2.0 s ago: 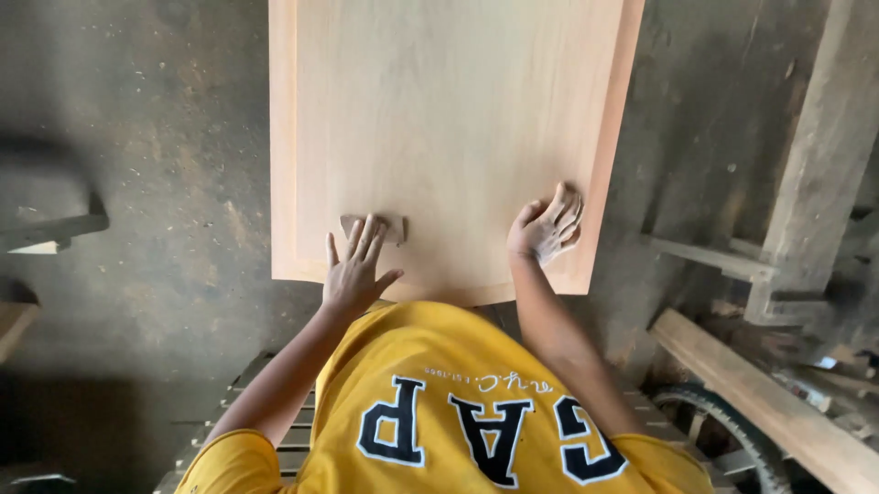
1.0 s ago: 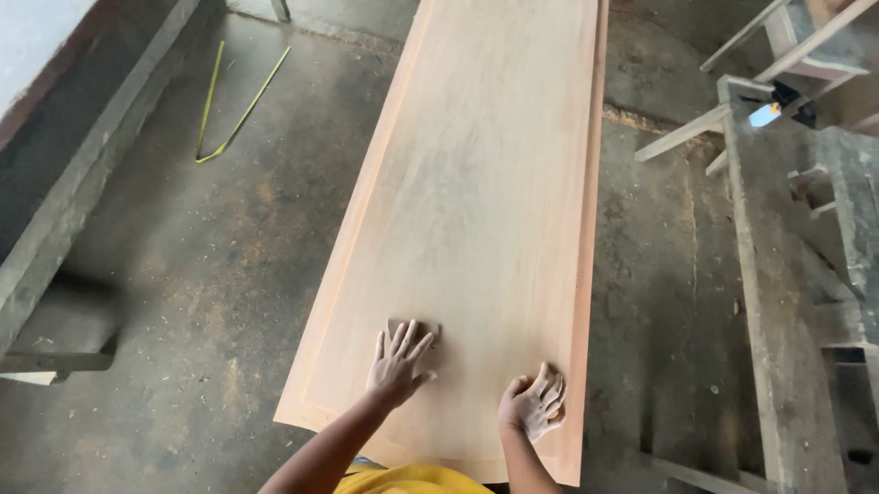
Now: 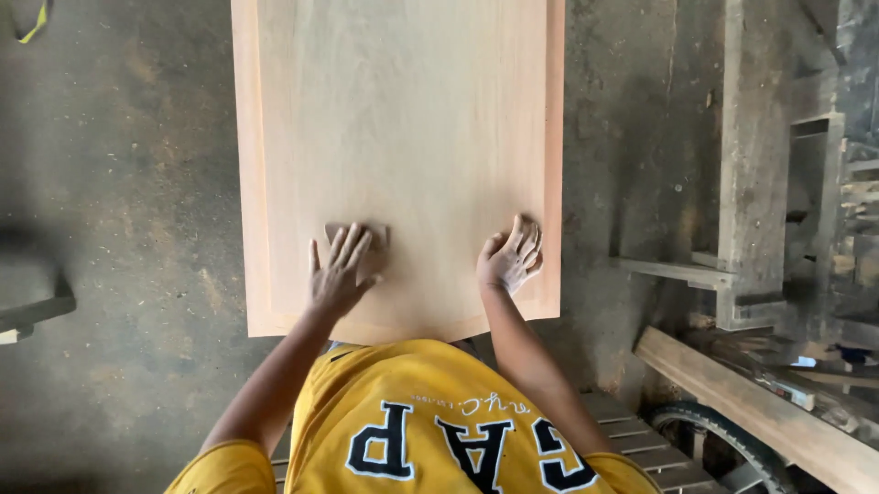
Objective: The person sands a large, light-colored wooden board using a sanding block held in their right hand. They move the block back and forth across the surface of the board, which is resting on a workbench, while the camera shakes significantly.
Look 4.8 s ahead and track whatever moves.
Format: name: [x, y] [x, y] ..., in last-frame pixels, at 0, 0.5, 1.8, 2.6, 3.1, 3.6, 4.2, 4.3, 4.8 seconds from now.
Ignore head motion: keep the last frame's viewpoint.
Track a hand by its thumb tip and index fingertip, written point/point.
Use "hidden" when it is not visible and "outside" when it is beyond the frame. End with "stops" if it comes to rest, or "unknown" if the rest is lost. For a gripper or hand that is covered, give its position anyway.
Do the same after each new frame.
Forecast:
small brown sandpaper pad: [357, 236] [312, 262] [418, 252] [428, 266] [449, 236] [476, 192] [422, 275] [413, 306] [402, 309]
left hand: [376, 281]/[369, 233] [338, 299]/[325, 258] [445, 282]/[428, 237] unknown
right hand: [499, 237]/[519, 215] [502, 241]/[520, 219] [455, 261]/[446, 238] [440, 293]/[421, 267] [449, 277]/[440, 243] [470, 231]/[468, 201] [440, 296]/[424, 273] [436, 325]/[410, 306] [425, 322]/[398, 301]

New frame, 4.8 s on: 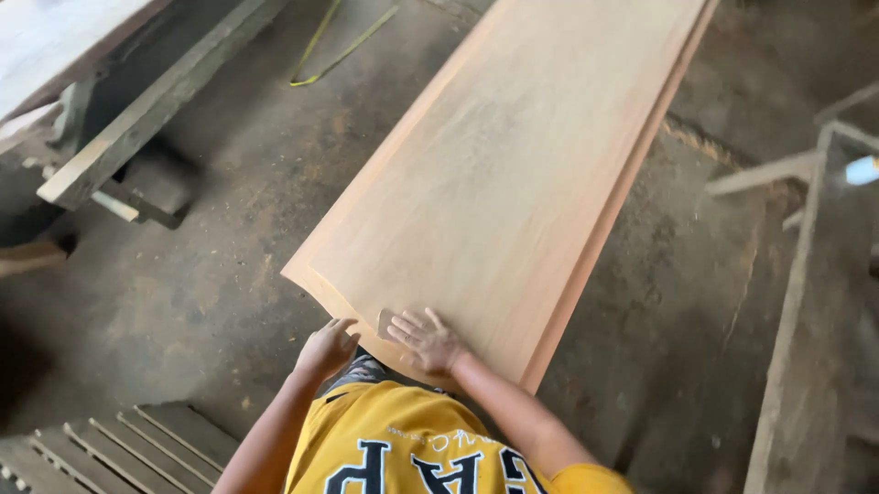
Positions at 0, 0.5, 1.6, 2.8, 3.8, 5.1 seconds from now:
small brown sandpaper pad: [393, 324] [410, 288] [450, 209] [431, 215] [422, 218] [350, 252]
left hand: [357, 340]/[356, 323] [384, 296]/[397, 271] [468, 245]/[466, 203] [448, 251]/[450, 210] [427, 265]/[436, 224] [356, 277]/[359, 240]
right hand: [403, 347]/[394, 315] [421, 280]/[425, 253] [480, 272]/[491, 256] [481, 276]/[500, 261] [479, 309]/[499, 297] [478, 309]/[498, 294]

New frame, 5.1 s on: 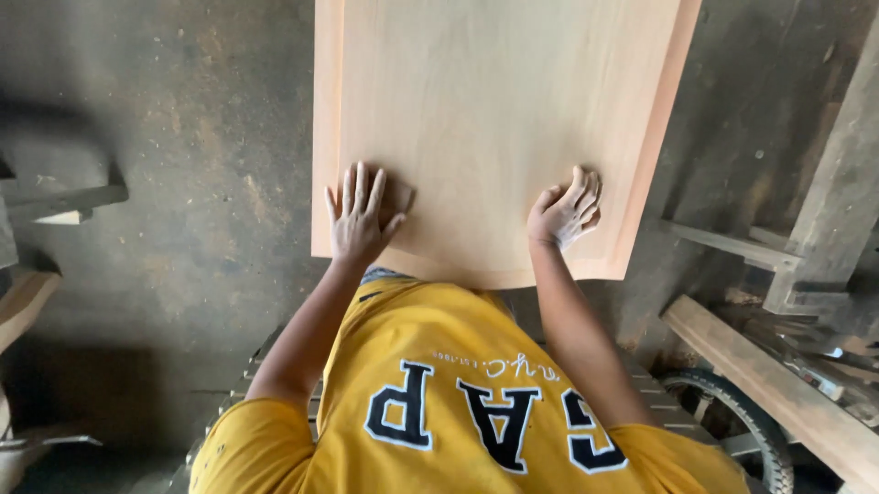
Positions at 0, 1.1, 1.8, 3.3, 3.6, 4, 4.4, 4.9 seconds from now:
small brown sandpaper pad: [382, 193] [381, 189] [375, 207] [447, 228] [369, 233] [492, 240] [443, 228] [495, 207]
left hand: [405, 219]/[382, 173] [402, 212]/[378, 164] [397, 240]/[371, 186] [443, 262]/[456, 214] [374, 260]/[391, 213] [491, 266]/[515, 232] [438, 255]/[468, 227] [433, 180]/[406, 130]
right hand: [555, 191]/[577, 169] [556, 191]/[578, 169] [556, 188]/[578, 166] [555, 192]/[577, 172] [561, 195]/[583, 174] [595, 234]/[625, 219] [582, 246]/[597, 228] [464, 241]/[479, 208]

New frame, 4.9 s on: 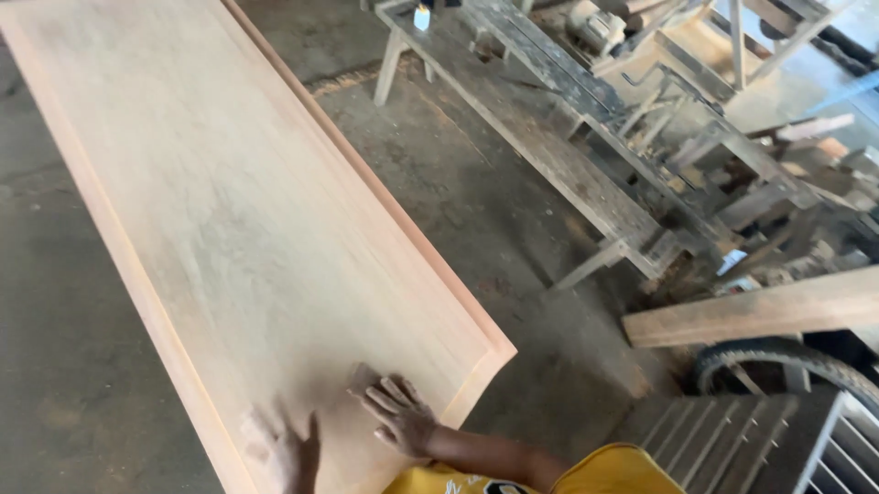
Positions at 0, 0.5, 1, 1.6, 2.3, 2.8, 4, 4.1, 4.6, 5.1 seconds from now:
small brown sandpaper pad: [374, 384] [415, 332] [386, 339] [336, 363] [268, 293] [260, 296] [273, 312] [289, 359] [296, 370] [292, 353]
left hand: [317, 407]/[273, 392] [282, 420]/[213, 449] [289, 395]/[235, 382] [203, 378]/[172, 403] stops
right hand: [374, 428]/[362, 395] [406, 380]/[404, 346] [378, 379]/[379, 345] [319, 391]/[318, 356] [257, 337]/[259, 299] [257, 330]/[250, 300] [268, 343]/[258, 314] [280, 384]/[269, 353] [286, 399]/[278, 366] [285, 382]/[276, 352]

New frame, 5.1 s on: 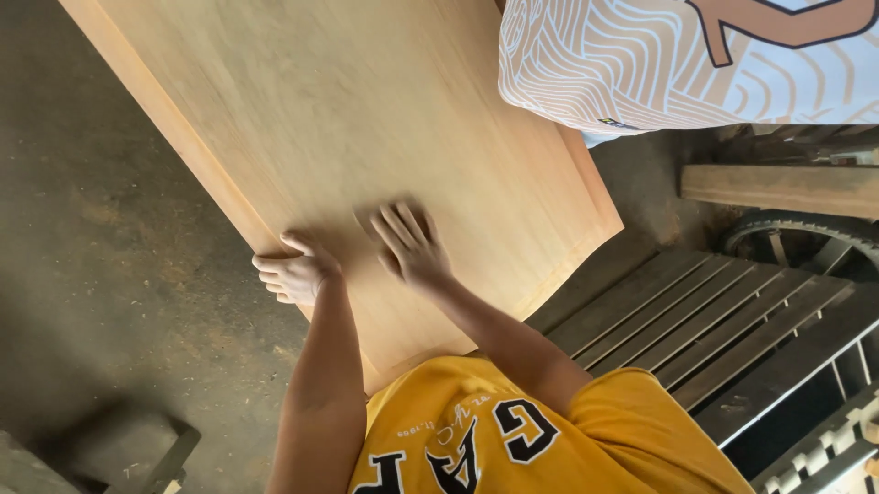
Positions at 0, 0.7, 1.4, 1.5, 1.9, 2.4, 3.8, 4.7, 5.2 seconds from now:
small brown sandpaper pad: [386, 217] [425, 211] [412, 167] [432, 236] [412, 158] [427, 126] [413, 73] [407, 204] [365, 197]
right hand: [379, 248]/[370, 217] [416, 243]/[412, 210] [406, 208]/[406, 172] [424, 261]/[417, 228] [412, 195]/[408, 162] [425, 164]/[423, 127] [407, 113]/[401, 68] [414, 240]/[391, 209] [377, 232]/[352, 196]

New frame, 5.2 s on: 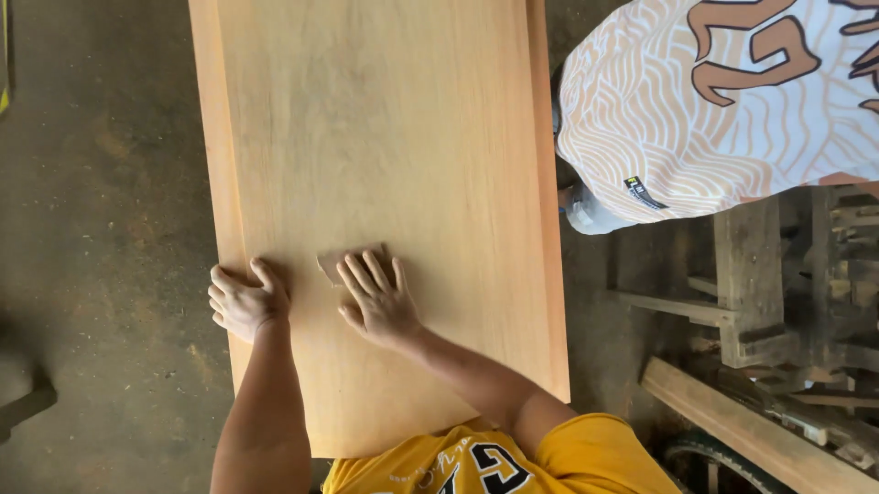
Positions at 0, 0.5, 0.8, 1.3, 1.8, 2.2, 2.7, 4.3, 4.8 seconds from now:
small brown sandpaper pad: [350, 265] [335, 300] [337, 180] [382, 160] [404, 195] [419, 254] [448, 288] [503, 136] [514, 140]
right hand: [344, 301]/[338, 259] [338, 328]/[323, 294] [325, 223]/[321, 184] [361, 202]/[366, 164] [382, 238]/[390, 202] [402, 290]/[408, 254] [430, 317]/[437, 283] [482, 171]/[496, 133] [516, 189]/[506, 141]

